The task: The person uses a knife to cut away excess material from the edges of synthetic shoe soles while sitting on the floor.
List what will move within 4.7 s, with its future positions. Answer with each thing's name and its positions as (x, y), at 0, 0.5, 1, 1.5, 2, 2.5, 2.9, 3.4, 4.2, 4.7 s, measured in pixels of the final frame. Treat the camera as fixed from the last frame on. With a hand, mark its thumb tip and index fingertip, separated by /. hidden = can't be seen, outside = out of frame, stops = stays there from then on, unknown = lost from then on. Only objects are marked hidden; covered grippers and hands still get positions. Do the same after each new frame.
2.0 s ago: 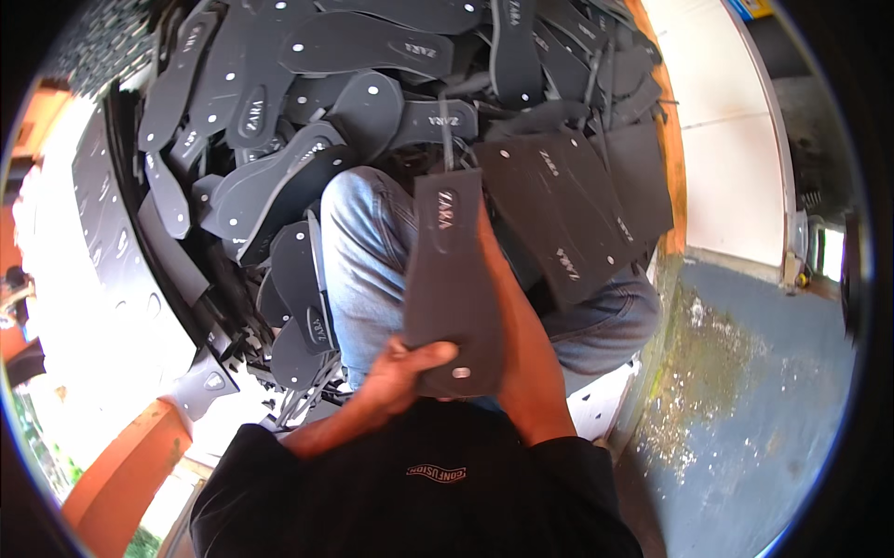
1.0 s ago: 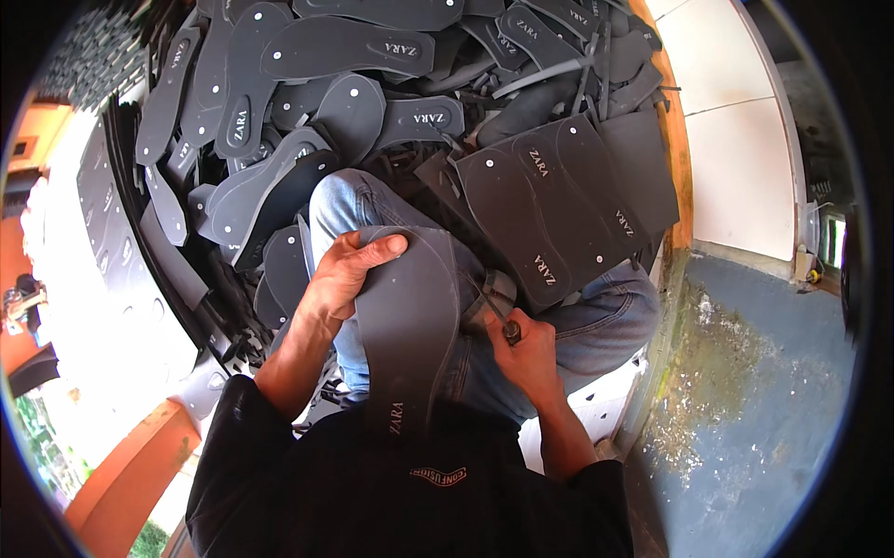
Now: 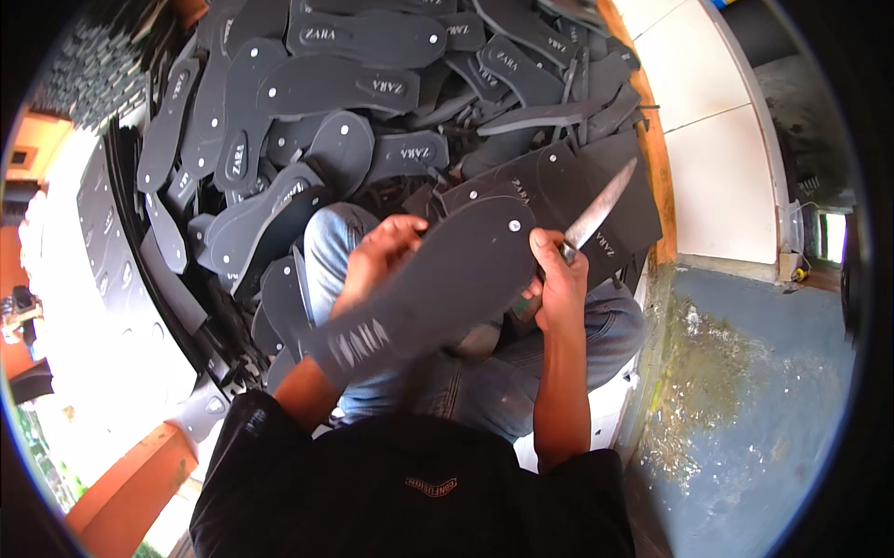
knife: (592, 218) (546, 334) (521, 318) (502, 339) (498, 346) (497, 289) (613, 236) (548, 351) (512, 323) (544, 333)
black ZARA sole: (430, 289) (444, 263) (439, 291) (412, 320) (416, 366) (431, 370) (443, 293) (455, 281) (443, 294) outside
left hand: (417, 253)/(435, 242) (476, 287)/(479, 277) (468, 328)/(469, 314) (370, 241)/(383, 248) (428, 279)/(433, 292) (470, 297)/(470, 300) (441, 240)/(460, 251) (496, 312)/(499, 327) (480, 344)/(482, 349) (336, 106)/(357, 101)
right hand: (538, 234)/(528, 248) (532, 328)/(540, 352) (513, 322)/(521, 330) (470, 375)/(479, 384) (483, 344)/(502, 363) (479, 293)/(491, 293) (561, 250)/(552, 260) (532, 350)/(541, 374) (502, 331)/(510, 336) (526, 334)/(530, 340)

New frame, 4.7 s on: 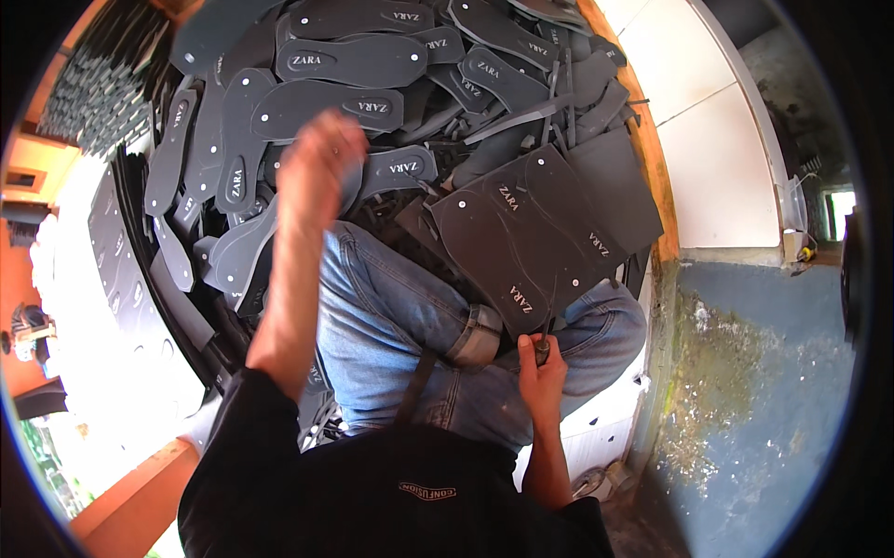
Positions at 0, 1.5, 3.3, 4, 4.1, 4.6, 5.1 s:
knife: (543, 339) (505, 392) (480, 366) (451, 294) (448, 282) hidden hidden
black sheet embossed with soles: (525, 234) (475, 274) (464, 277) (465, 273) (464, 273) (464, 273) (457, 264)
left hand: (322, 127)/(343, 122) (440, 321)/(442, 335) (439, 335)/(440, 349) (452, 327)/(454, 347) (453, 327)/(455, 346) (451, 322)/(451, 343) (438, 327)/(444, 349)
right hand: (525, 341)/(530, 347) (500, 416)/(498, 407) (472, 367)/(475, 351) (445, 347)/(448, 332) (443, 345)/(446, 331) (437, 321)/(440, 310) (435, 294)/(439, 283)

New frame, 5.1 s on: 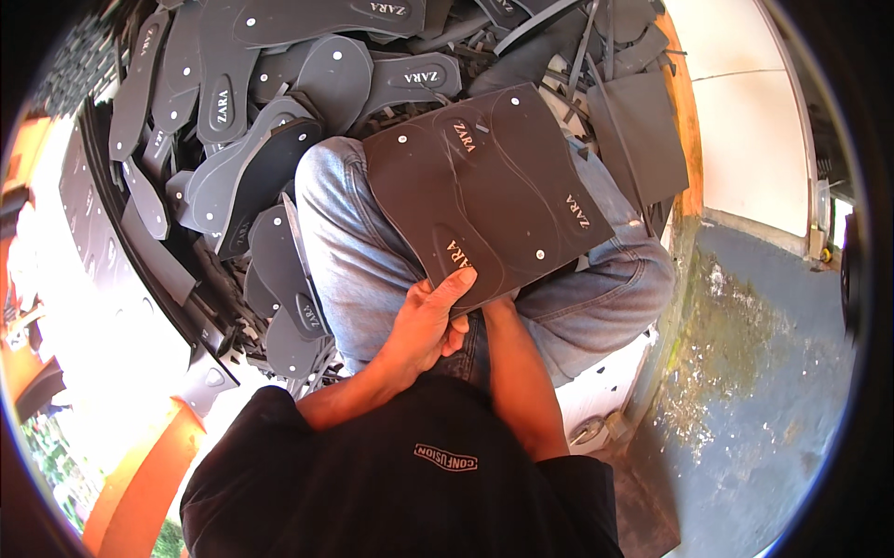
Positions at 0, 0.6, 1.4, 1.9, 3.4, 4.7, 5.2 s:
knife: hidden hidden hidden (424, 122) (517, 171) (548, 202) (523, 294)
black sheet embossed with soles: (485, 193) (480, 193) (479, 191) (525, 161) stops
black ZARA sole: hidden hidden hidden (422, 233) (445, 326) (458, 229) (432, 292)
left hand: (467, 267)/(470, 292) (468, 255)/(482, 280) (460, 257)/(474, 281) (433, 275)/(445, 299) (455, 222)/(459, 245) (503, 280)/(505, 288) (398, 186)/(413, 198)
right hand: (453, 225)/(457, 213) (454, 245)/(458, 233) (466, 218)/(468, 210) (442, 169)/(449, 164) (503, 215)/(501, 237) (526, 238)/(527, 246) (492, 328)/(504, 337)

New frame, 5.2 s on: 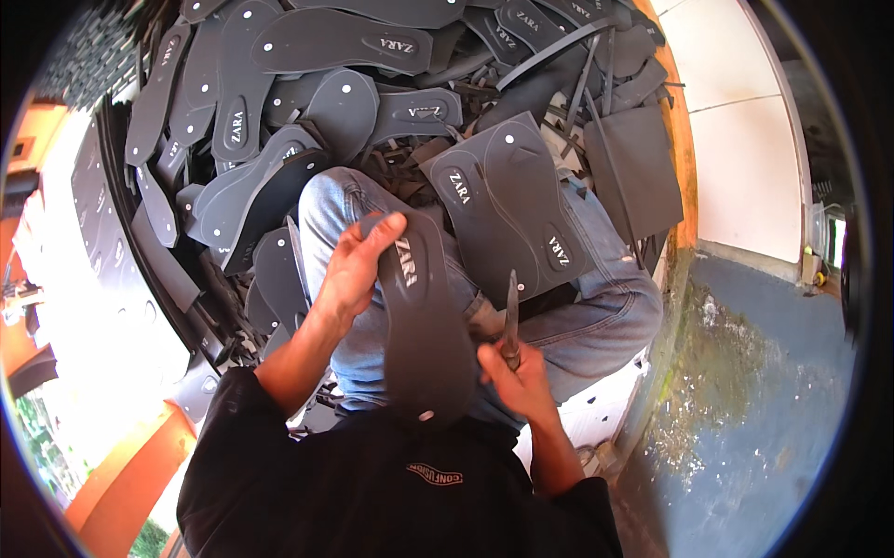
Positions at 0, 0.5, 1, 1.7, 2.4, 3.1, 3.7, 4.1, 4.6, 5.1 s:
knife: (511, 324) (504, 328) (605, 201) (546, 340) (539, 294) (555, 284) (626, 239) (607, 258) (612, 245) (647, 219)
black sheet embossed with soles: (508, 209) (508, 209) (508, 209) (508, 209) (508, 209) (510, 209) (449, 283) (456, 293) (449, 288) (480, 268)
black ZARA sole: (423, 318) (428, 352) (454, 321) (461, 252) (450, 234) hidden hidden hidden hidden hidden
left hand: (395, 217)/(409, 229) (446, 265)/(450, 274) (454, 236)/(469, 251) (494, 283)/(504, 303) (483, 299)/(477, 309) (472, 247)/(461, 238) (379, 269)/(397, 246) (373, 307)/(396, 276) (374, 250)/(397, 239) (368, 266)/(404, 264)
right hand: (480, 354)/(492, 364) (487, 323)/(503, 337) (540, 243)/(533, 263) (536, 341)/(543, 364) (521, 298)/(526, 312) (534, 284)/(531, 299) (583, 269)/(569, 259) (553, 304)/(557, 294) (560, 278)/(558, 278) (597, 237)/(593, 242)

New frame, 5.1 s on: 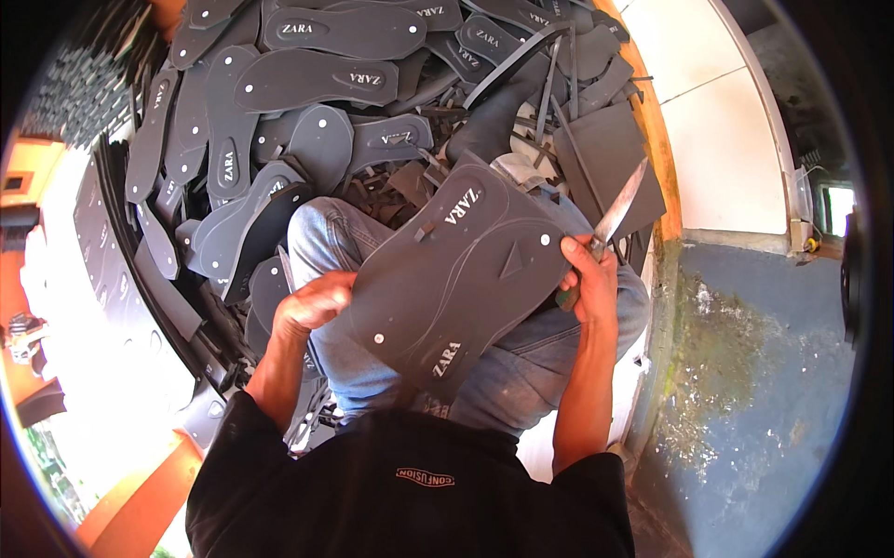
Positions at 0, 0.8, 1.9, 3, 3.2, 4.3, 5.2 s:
knife: (616, 213) (533, 365) (528, 371) (508, 368) (506, 365) (471, 293) (437, 250)
left hand: (350, 285)/(386, 283) (435, 304)/(440, 303) (446, 306)/(446, 303) (439, 314)/(441, 309) stops
right hand: (568, 238)/(566, 244) (510, 385)/(514, 382) (516, 390)/(516, 385) (503, 382)/(500, 385) (498, 376)/(499, 381) (473, 338)/(476, 319) (451, 290)/(457, 271)

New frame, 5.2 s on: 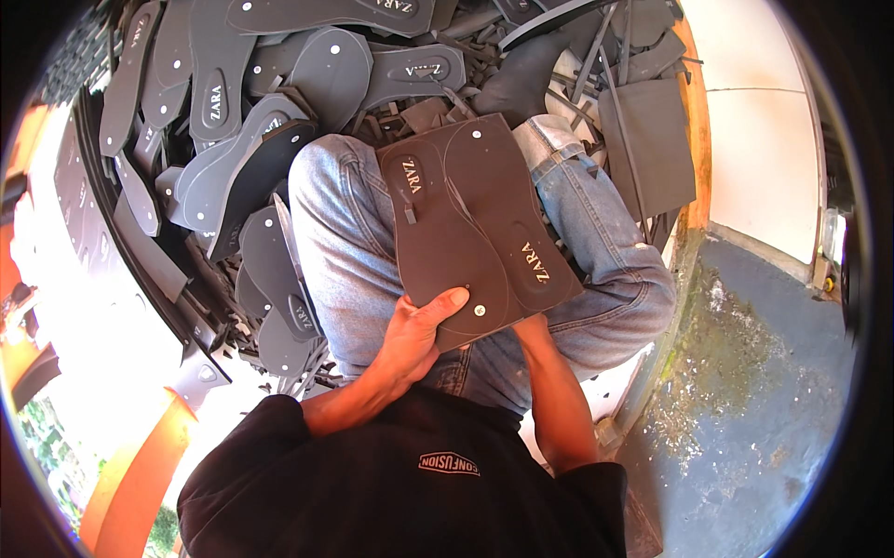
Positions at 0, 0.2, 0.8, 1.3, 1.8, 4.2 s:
knife: (462, 206) (455, 188) hidden hidden (457, 124) (567, 317)
black sheet embossed with soles: (475, 230) (477, 230) (483, 224) (489, 219) (501, 164) (501, 164)
black ZARA sole: hidden hidden hidden hidden (379, 298) (488, 229)
left hand: (460, 288)/(466, 283) (464, 287)/(471, 282) (486, 278)/(495, 279) (472, 281)/(483, 280) (334, 345)/(354, 329) (524, 265)/(527, 268)
right hand: (475, 253)/(483, 232) (470, 247)/(479, 226) (463, 238)/(473, 220) (460, 202)/(469, 190) (459, 168)/(444, 200) (554, 316)/(558, 343)

